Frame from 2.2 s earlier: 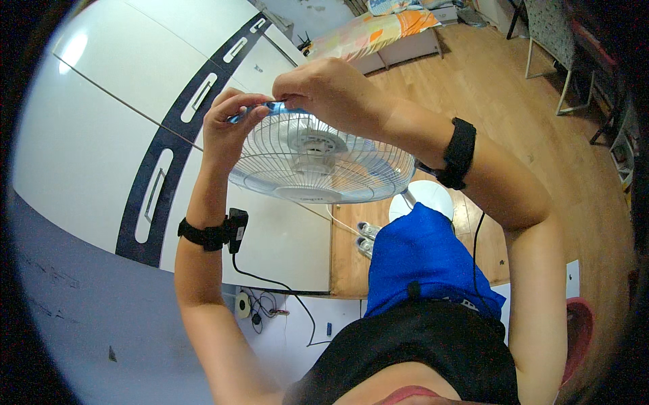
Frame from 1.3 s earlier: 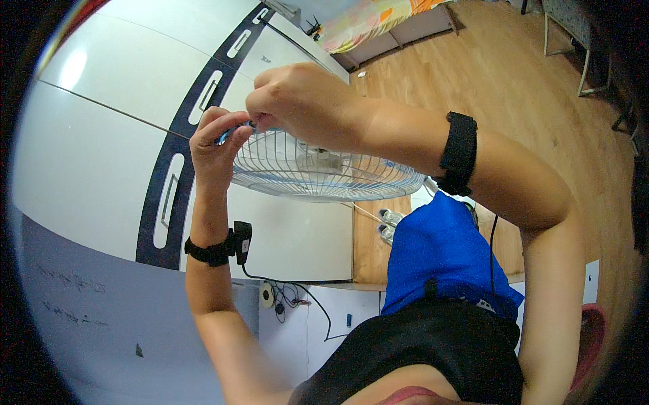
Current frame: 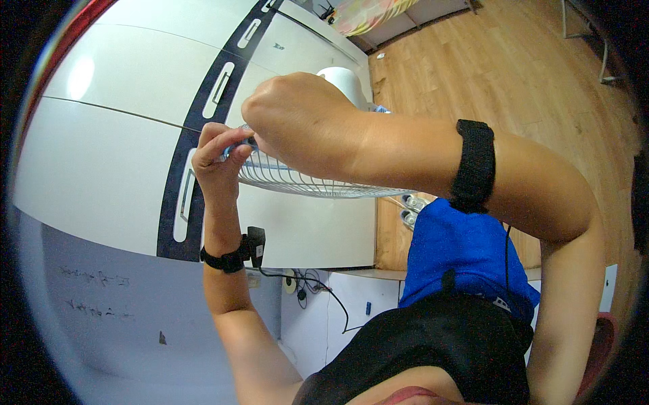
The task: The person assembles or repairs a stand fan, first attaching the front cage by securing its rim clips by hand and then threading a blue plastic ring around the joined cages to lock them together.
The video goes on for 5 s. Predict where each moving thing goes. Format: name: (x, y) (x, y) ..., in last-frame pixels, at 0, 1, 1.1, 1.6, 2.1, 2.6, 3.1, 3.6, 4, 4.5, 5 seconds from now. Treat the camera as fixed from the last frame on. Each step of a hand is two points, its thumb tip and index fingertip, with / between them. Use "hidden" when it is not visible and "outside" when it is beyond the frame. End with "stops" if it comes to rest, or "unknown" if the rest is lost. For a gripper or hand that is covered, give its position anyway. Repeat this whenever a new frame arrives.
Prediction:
blue plastic fan ring: (239, 147) (235, 149) (233, 150) (253, 139) (265, 140) (284, 135) (288, 131) (285, 116) (290, 96) (294, 87) (299, 80)
left hand: (256, 150)/(247, 132) (252, 152)/(242, 134) (253, 152)/(243, 135) (273, 143)/(257, 125) (279, 148)/(250, 125) (278, 141)/(252, 115) (281, 138)/(253, 108) (282, 127)/(256, 97) (294, 106)/(267, 67) (304, 94)/(276, 37) (308, 87)/(275, 36)
right hand: (273, 135)/(275, 129) (268, 145)/(254, 135) (266, 146)/(254, 135) (260, 143)/(271, 122) (281, 141)/(273, 132) (290, 136)/(284, 124) (296, 133)/(290, 120) (295, 118)/(291, 106) (302, 95)/(297, 85) (307, 81)/(323, 69) (315, 73)/(324, 66)

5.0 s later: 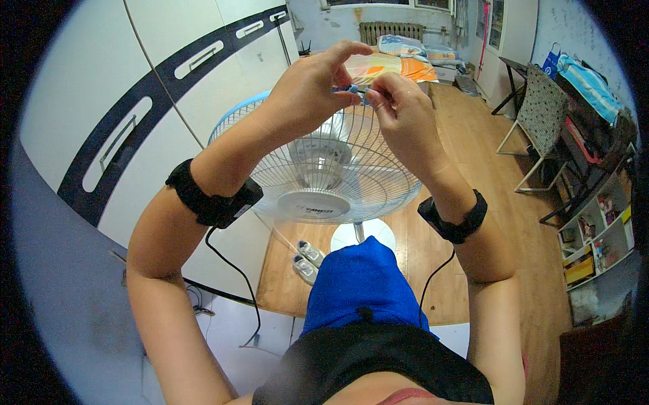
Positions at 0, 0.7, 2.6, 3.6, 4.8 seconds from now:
blue plastic fan ring: (355, 91) (362, 101) (345, 41) (336, 101) (346, 103)
small metal screw: hidden hidden (277, 323) (247, 224) (331, 92)
left hand: (353, 100)/(369, 54) (349, 105)/(368, 50) (281, 330)/(276, 326) (246, 230)/(241, 223) (326, 95)/(324, 90)
right hand: (371, 94)/(379, 94) (371, 103)/(369, 96) (410, 57)/(399, 35) (358, 105)/(339, 86) (350, 103)/(334, 89)

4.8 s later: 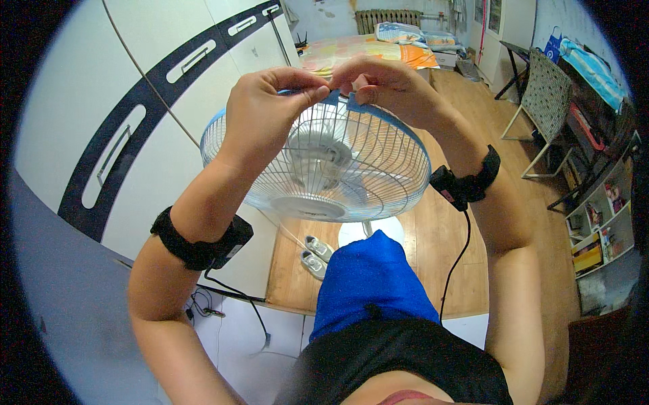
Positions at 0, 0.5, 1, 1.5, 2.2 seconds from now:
small metal screw: (329, 88) (329, 93) (330, 93) (327, 95) (339, 98)
left hand: (324, 92)/(322, 86) (325, 101)/(325, 93) (327, 100)/(326, 93) (326, 102)/(321, 95) (336, 114)/(323, 96)
right hand: (351, 99)/(332, 84) (348, 101)/(334, 88) (348, 105)/(334, 88) (347, 105)/(332, 90) (348, 101)/(348, 96)

